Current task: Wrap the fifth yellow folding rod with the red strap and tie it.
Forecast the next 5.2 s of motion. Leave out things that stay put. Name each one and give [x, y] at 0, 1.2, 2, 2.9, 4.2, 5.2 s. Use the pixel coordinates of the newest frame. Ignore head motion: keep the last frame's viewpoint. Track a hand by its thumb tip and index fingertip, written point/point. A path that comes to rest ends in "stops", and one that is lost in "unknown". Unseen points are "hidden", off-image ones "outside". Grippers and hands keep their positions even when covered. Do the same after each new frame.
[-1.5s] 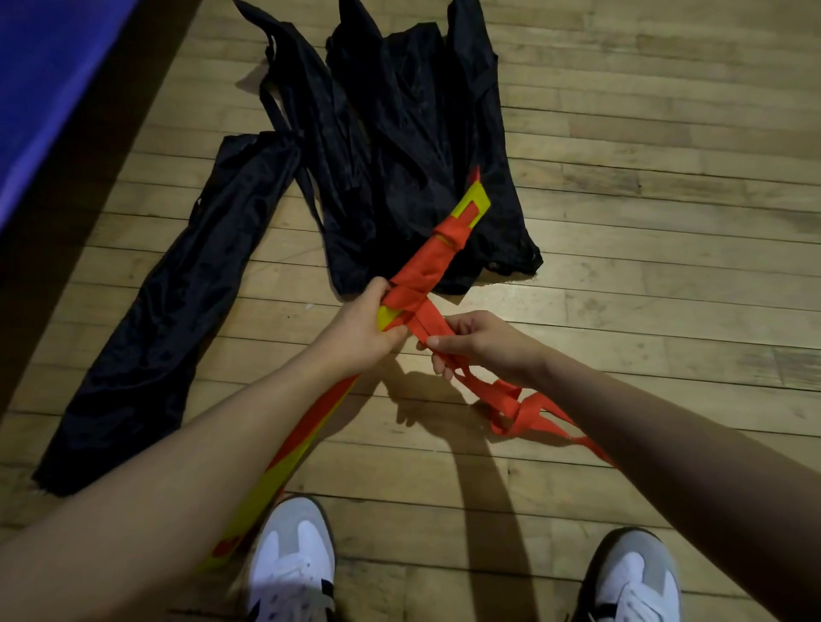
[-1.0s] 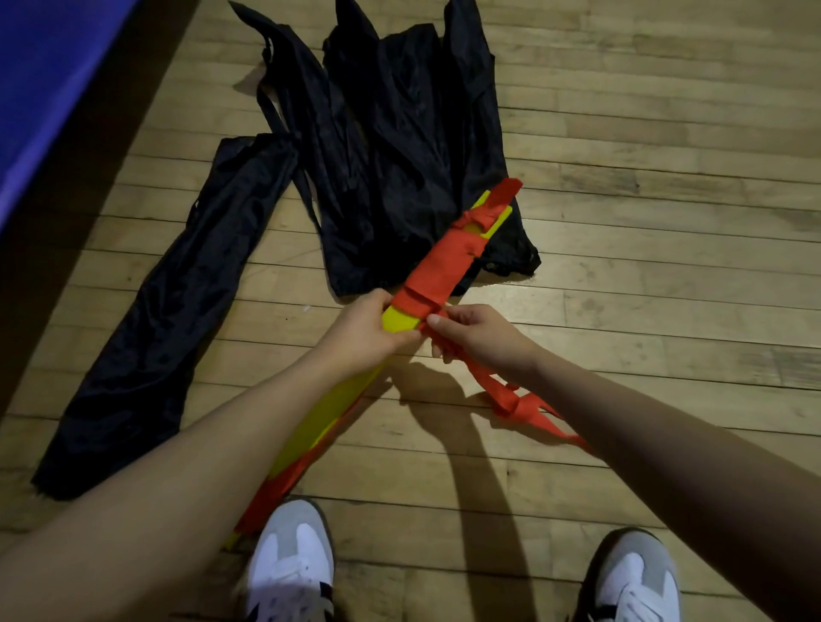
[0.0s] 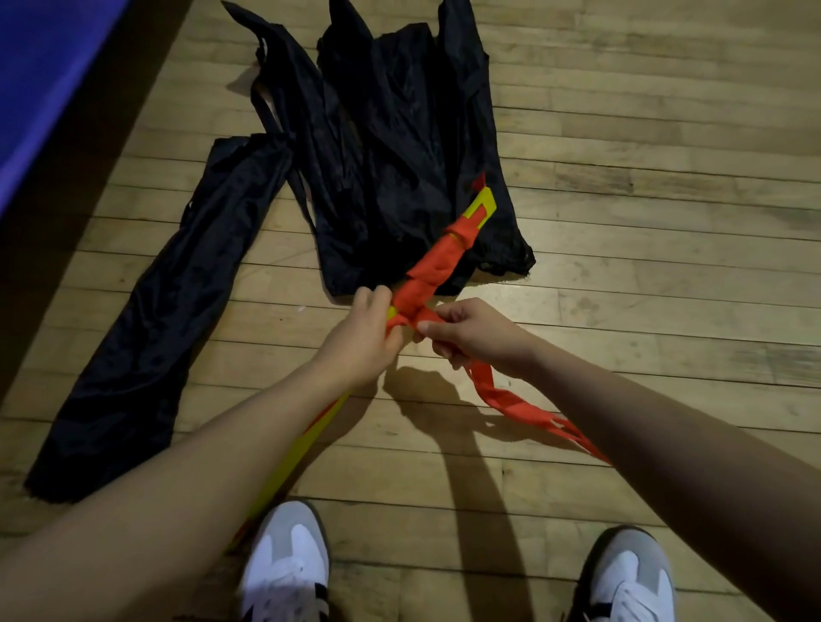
yellow folding rod: [377, 346] [366, 331] [399, 320] [405, 332] [393, 312] [419, 334]
red strap: [434, 318] [419, 326] [437, 337] [438, 322] [426, 315] [456, 317]
left hand: [402, 323]/[391, 309] [393, 312]/[374, 291] [405, 335]/[390, 311] [411, 345]/[404, 330] [401, 321]/[374, 310] [417, 351]/[411, 345]
right hand: [419, 323]/[418, 342] [415, 336]/[411, 350] [433, 370]/[428, 359] [432, 332]/[432, 352] [424, 333]/[419, 349] [437, 334]/[430, 345]

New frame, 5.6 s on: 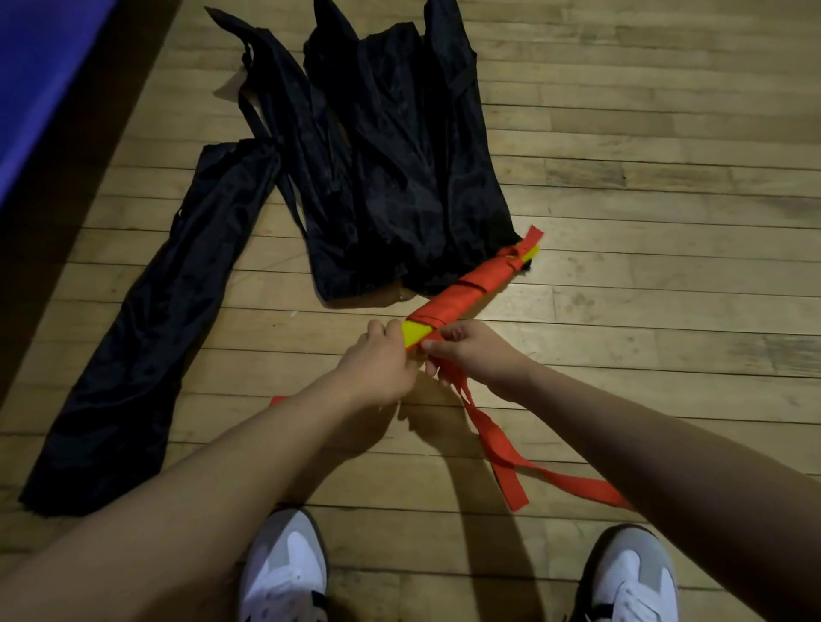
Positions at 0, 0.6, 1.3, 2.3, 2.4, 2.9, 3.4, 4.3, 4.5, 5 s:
yellow folding rod: [413, 333] [413, 330] [429, 335] [435, 323] [436, 318] [452, 318] [474, 326] [467, 320] [470, 316] [460, 304]
red strap: [443, 318] [439, 316] [445, 327] [458, 313] [459, 312] [470, 310] [486, 321] [481, 311] [484, 309] [467, 297]
left hand: [417, 355]/[399, 324] [408, 349]/[387, 312] [417, 365]/[399, 343] [430, 341]/[421, 327] [431, 335]/[410, 321] [407, 350]/[416, 324] [436, 357]/[429, 329] [419, 364]/[415, 329] [426, 377]/[417, 334] [429, 357]/[410, 329]
right hand: [423, 345]/[421, 360] [418, 354]/[415, 361] [427, 359]/[425, 365] [455, 329]/[444, 331] [452, 334]/[444, 341] [461, 350]/[456, 358] [469, 352]/[461, 358] [455, 351]/[455, 357] [461, 352]/[461, 358] [451, 352]/[450, 362]

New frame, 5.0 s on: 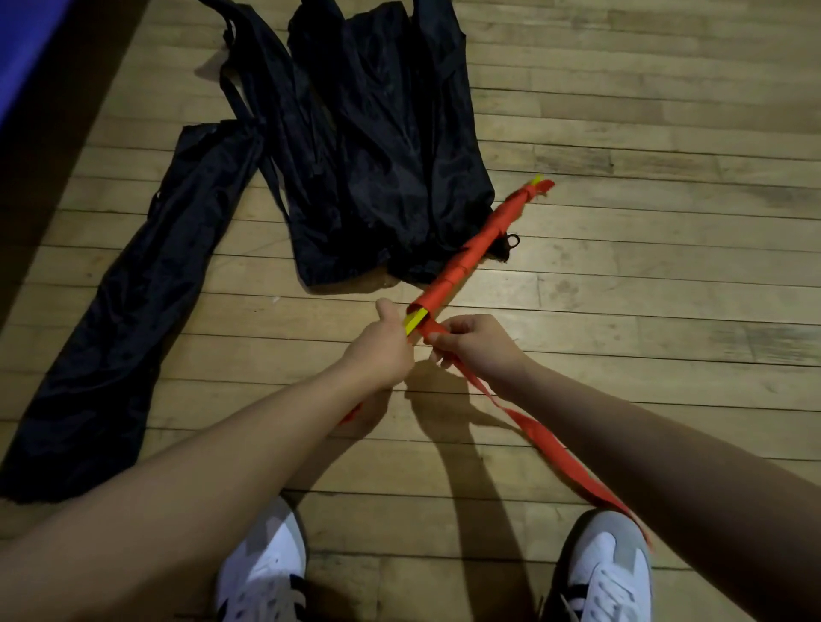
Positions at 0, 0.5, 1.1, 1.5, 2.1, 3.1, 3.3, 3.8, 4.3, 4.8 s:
yellow folding rod: [443, 290] [443, 295] [461, 293] [467, 285] [471, 288] [491, 287] [477, 264] [488, 273] [494, 277] [500, 284]
red strap: [449, 282] [462, 274] [474, 281] [483, 272] [492, 280] [511, 281] [493, 253] [506, 262] [513, 266] [521, 275]
left hand: [411, 343]/[393, 314] [416, 348]/[413, 322] [409, 347]/[406, 320] [414, 352]/[400, 315] [406, 331]/[395, 293] [412, 328]/[403, 292] [409, 325]/[389, 287] [396, 330]/[395, 299] [401, 350]/[394, 305] [406, 359]/[398, 316]
right hand: [432, 338]/[432, 348] [441, 329]/[439, 344] [442, 333]/[438, 341] [436, 335]/[434, 344] [435, 330]/[432, 338] [456, 318]/[447, 326] [444, 324]/[437, 334] [435, 337]/[431, 347] [433, 329]/[436, 347] [418, 327]/[426, 325]

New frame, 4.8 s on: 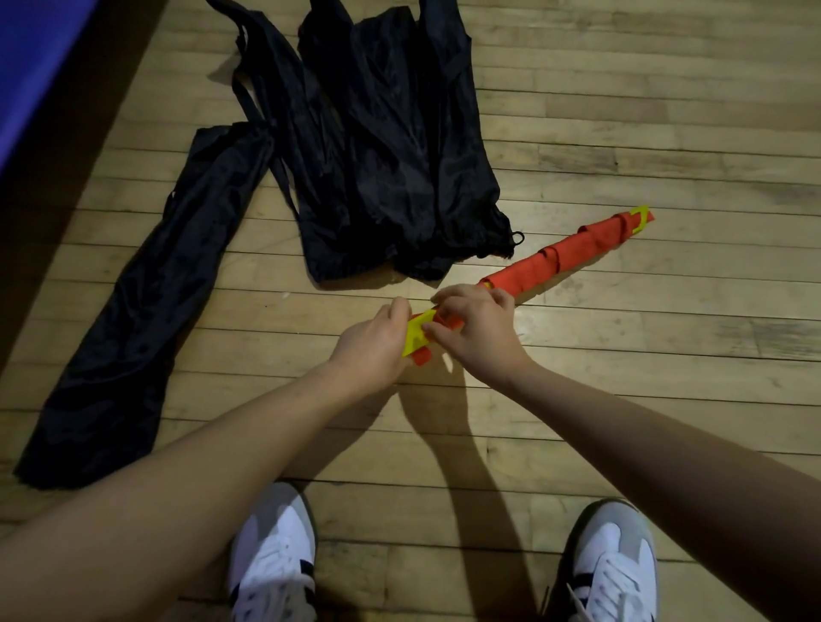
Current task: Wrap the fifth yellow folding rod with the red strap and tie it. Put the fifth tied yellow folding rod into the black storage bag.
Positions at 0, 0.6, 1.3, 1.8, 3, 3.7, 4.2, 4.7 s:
yellow folding rod: [505, 282] [505, 304] [523, 319] [527, 320] [524, 302] [524, 302] [524, 302] [531, 303]
red strap: [526, 273] [525, 297] [537, 320] [548, 323] [540, 304] stops
black storage bag: [150, 300] [150, 300] [150, 300] [150, 300] [228, 264] [273, 216] stops
left hand: [413, 352]/[405, 309] [374, 344]/[373, 318] [364, 329]/[375, 300] [350, 306]/[352, 278] [232, 329]/[212, 327] [301, 275]/[297, 261] [330, 313]/[319, 281] [297, 309]/[321, 272]
right hand: [424, 319]/[433, 318] [400, 334]/[401, 318] [397, 346]/[407, 315] [370, 299]/[377, 284] [274, 299]/[261, 287] [359, 350]/[337, 314] [352, 290]/[351, 291] [385, 318]/[377, 278]

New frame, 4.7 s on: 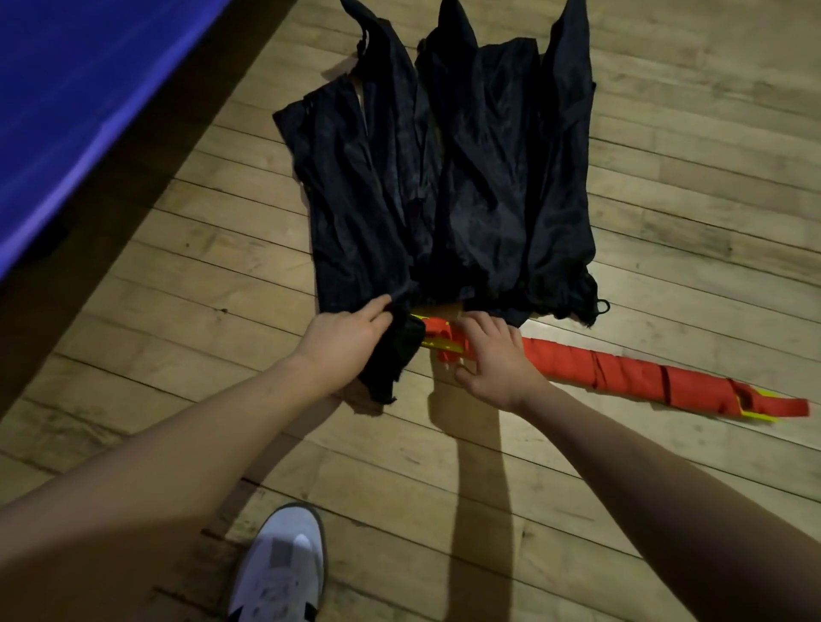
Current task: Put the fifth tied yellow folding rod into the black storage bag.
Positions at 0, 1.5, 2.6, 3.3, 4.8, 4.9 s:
yellow folding rod: [590, 369] [563, 394] [527, 412] [458, 400] [420, 338] [424, 337]
red strap: [605, 372] [583, 402] [550, 419] [490, 456] [433, 364] [437, 367]
black storage bag: [357, 231] [346, 229] [334, 223] [334, 222] [333, 210] [332, 210]
left hand: [362, 333]/[393, 300] [368, 344]/[405, 278] [385, 373]/[416, 302] [382, 368]/[417, 293] [391, 333]/[407, 327] [393, 336]/[412, 325]
right hand: [448, 363]/[447, 318] [454, 380]/[453, 330] [447, 390]/[467, 358] [431, 361]/[433, 331] [416, 398]/[456, 361] [429, 410]/[464, 379]

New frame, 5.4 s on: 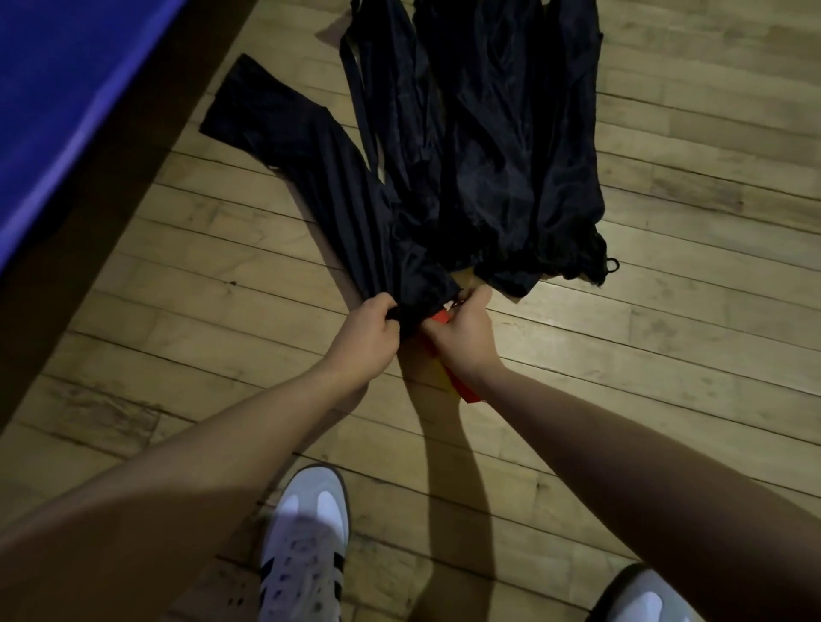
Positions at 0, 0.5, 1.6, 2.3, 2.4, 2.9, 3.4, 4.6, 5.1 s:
yellow folding rod: [440, 321] [449, 373] hidden hidden hidden hidden hidden hidden hidden
black storage bag: [336, 192] [338, 201] [343, 166] [357, 167] [356, 165] [367, 178] [354, 233] [354, 239] [345, 235]
black storage bag: [404, 128] [404, 128] [404, 128] [404, 128] [401, 116] [397, 128] [382, 197] [393, 231] [387, 234]
black storage bag: [485, 135] [485, 135] [485, 135] [485, 135] [485, 135] [485, 135] [460, 157] [455, 174] [457, 178]
left hand: [392, 315]/[403, 310] [463, 406]/[424, 316] [349, 278]/[369, 254] [340, 198]/[391, 142] [344, 178]/[394, 120] [366, 161]/[421, 107] [372, 248]/[405, 172] [384, 253]/[400, 194] [381, 250]/[362, 174]
right hand: [419, 316]/[456, 292] [460, 319]/[453, 321] [411, 303]/[429, 312] [407, 151]/[442, 123] [400, 154]/[443, 119] [398, 187]/[427, 133] [395, 233]/[416, 202] [390, 261]/[410, 215] [399, 276]/[421, 202]

